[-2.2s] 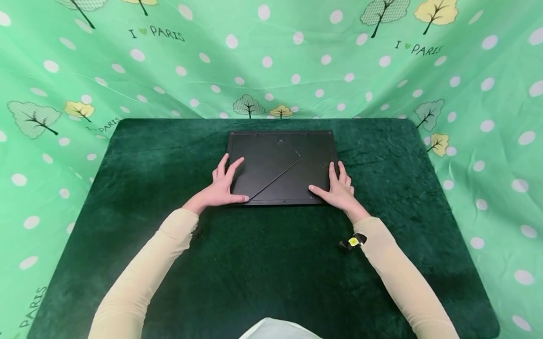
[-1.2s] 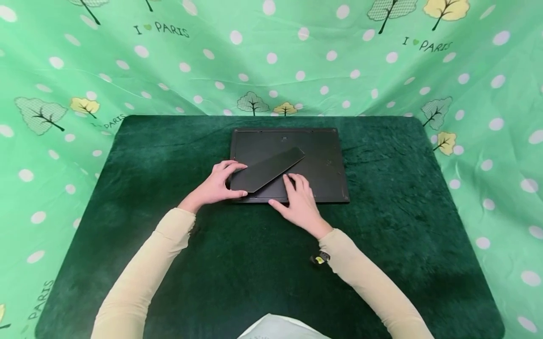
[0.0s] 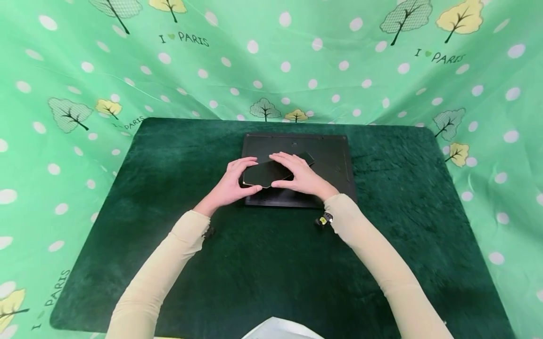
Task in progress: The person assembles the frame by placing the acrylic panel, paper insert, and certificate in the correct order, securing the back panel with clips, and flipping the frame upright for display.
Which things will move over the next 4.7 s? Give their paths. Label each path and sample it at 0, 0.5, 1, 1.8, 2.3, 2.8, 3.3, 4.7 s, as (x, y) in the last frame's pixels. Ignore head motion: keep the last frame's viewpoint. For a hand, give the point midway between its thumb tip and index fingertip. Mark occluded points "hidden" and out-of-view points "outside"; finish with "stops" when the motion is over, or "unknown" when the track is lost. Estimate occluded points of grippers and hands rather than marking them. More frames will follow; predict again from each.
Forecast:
left hand: (255, 176) (252, 178) (255, 185) (259, 185) (260, 184) (260, 182) (259, 183) (235, 165)
right hand: (268, 171) (273, 160) (287, 144) (289, 143) (288, 145) (284, 147) (285, 147) (265, 173)

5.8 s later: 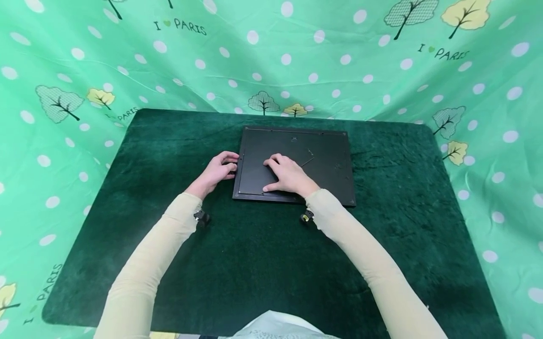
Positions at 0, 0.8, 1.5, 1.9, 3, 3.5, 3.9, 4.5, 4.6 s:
left hand: (233, 160) (237, 151) (238, 149) (238, 149) (237, 144) (239, 146) (239, 146) (240, 142) (241, 140)
right hand: (259, 176) (262, 170) (346, 155) stops

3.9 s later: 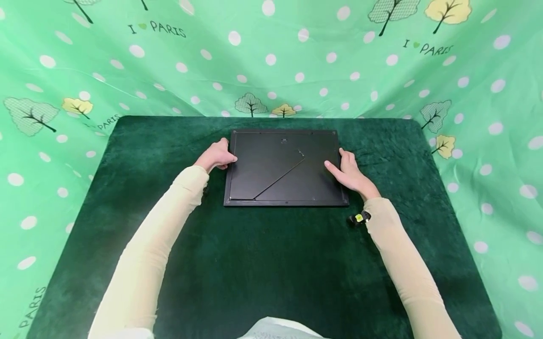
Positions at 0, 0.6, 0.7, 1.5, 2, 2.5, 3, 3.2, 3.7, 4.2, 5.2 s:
left hand: (227, 150) (227, 146) (229, 144) (239, 147) stops
right hand: (332, 153) (333, 155) (334, 155) (315, 143) (310, 140) (311, 141) (309, 140) (309, 139) (308, 140) (301, 140) (260, 142)

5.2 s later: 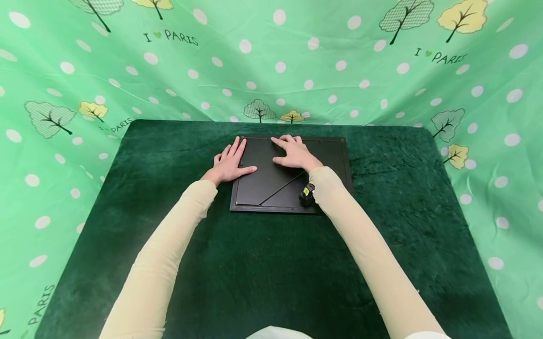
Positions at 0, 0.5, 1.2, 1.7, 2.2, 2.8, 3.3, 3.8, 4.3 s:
right hand: (268, 148) (266, 148) (265, 147) (264, 148) (263, 150) (261, 151) (262, 152) (263, 149) (295, 143)

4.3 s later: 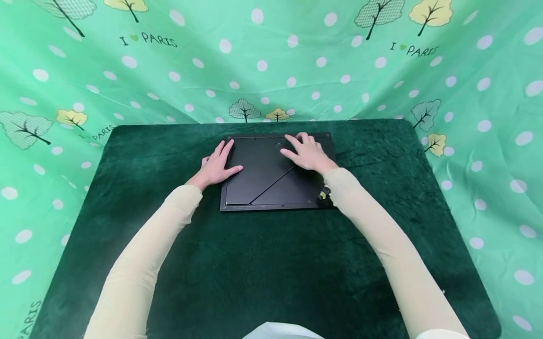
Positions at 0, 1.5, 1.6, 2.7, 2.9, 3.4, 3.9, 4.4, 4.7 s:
black picture frame with kickstand: (281, 171) (280, 164) (281, 162) (285, 138) (287, 139) (287, 141) (287, 143) (285, 142) (282, 145)
left hand: (232, 153) (224, 157) (222, 155) (215, 132) (216, 133) (214, 138) (209, 144) (208, 126) (211, 120)
right hand: (280, 141) (331, 147) (334, 144) (352, 127) (352, 129) (354, 132) (363, 131) (360, 148) (357, 158)

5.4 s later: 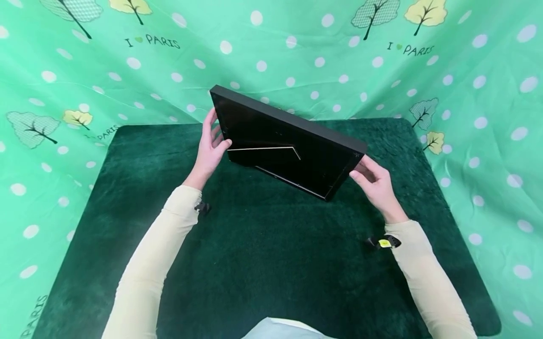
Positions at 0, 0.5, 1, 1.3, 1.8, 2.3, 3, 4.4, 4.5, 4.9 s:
black picture frame with kickstand: (284, 145) (285, 146) (279, 152) (281, 151) (279, 151) (253, 157) (250, 158) (257, 155) stops
left hand: (218, 122) (231, 100) (240, 107) (249, 131) (244, 144) (221, 158) (215, 131) (236, 142) (235, 155) (257, 201)
right hand: (350, 160) (329, 186) (315, 195) (319, 193) (314, 193) (287, 206) (283, 208) (276, 170) (278, 152) (259, 110)

